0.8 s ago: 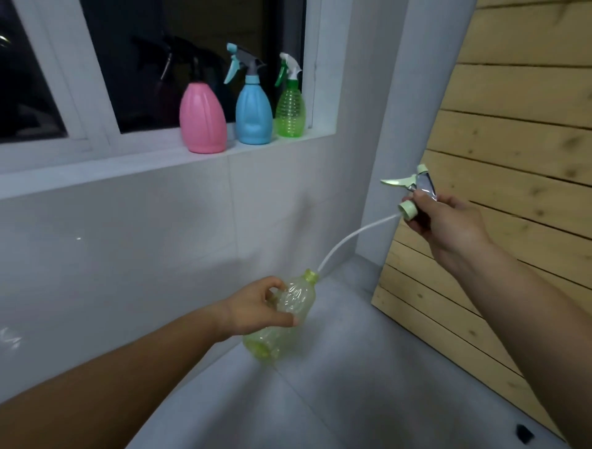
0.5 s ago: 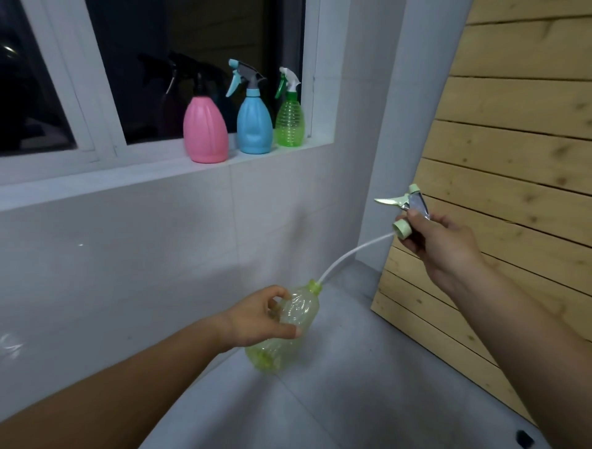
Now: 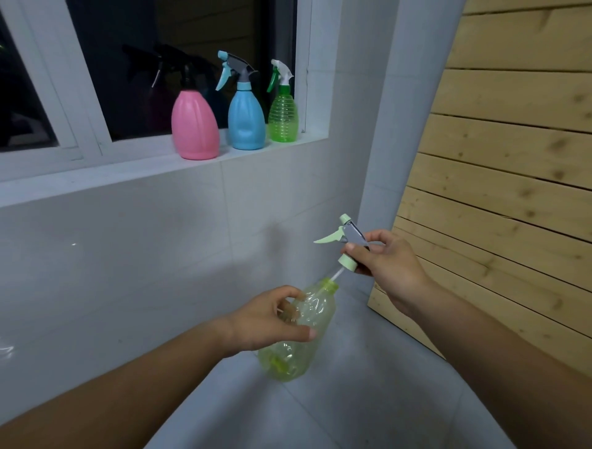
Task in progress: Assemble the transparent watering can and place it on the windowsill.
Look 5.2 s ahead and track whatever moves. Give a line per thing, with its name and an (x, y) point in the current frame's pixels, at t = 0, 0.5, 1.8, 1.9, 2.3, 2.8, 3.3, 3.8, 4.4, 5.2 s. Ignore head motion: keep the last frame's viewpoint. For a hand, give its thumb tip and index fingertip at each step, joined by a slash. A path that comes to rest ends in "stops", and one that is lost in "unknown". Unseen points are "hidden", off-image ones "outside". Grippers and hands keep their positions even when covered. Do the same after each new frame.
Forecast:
transparent yellow-green bottle: (300, 331) (295, 334) (292, 337) (290, 338) (291, 337) (292, 334) (290, 336) (292, 328) (291, 320) (283, 288)
gray and pale green spray head with tube: (350, 239) (329, 252) (330, 249) (331, 250) (327, 254) (324, 250) (323, 251) (324, 244) (315, 234) (284, 203)
left hand: (316, 338)/(311, 307) (313, 334)/(311, 309) (307, 320)/(314, 312) (305, 322)/(313, 312) (307, 320)/(317, 309) (311, 321)/(314, 300) (312, 322)/(315, 299) (312, 317)/(314, 292) (312, 308)/(311, 289) (288, 265)/(290, 262)
right hand: (346, 246)/(355, 242) (326, 262)/(333, 258) (324, 274)/(320, 254) (325, 277)/(318, 257) (320, 274)/(318, 259) (312, 267)/(312, 255) (309, 266)/(312, 255) (313, 266)/(311, 250) (315, 255)/(307, 249) (310, 246)/(308, 240)

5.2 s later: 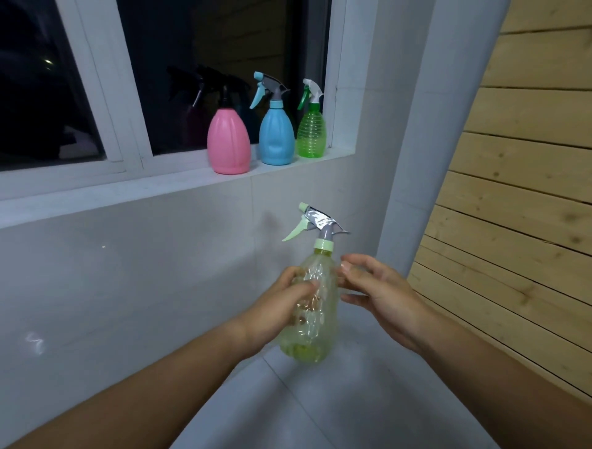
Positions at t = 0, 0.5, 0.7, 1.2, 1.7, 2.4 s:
transparent yellow-green bottle: (312, 307) (231, 173) (183, 139) (155, 139) (155, 138) (161, 137)
gray and pale green spray head with tube: (318, 222) (208, 71) (159, 38) (128, 52) (129, 54) (135, 56)
left hand: (317, 283)/(318, 280) (235, 168)/(230, 146) (192, 132)/(187, 114) (166, 132)/(144, 119) (164, 133)/(142, 119) (273, 188)/(266, 190)
right hand: (340, 265)/(338, 259) (241, 174)/(237, 158) (193, 140)/(203, 121) (179, 137)/(168, 122) (173, 140)/(164, 119) (311, 194)/(304, 192)

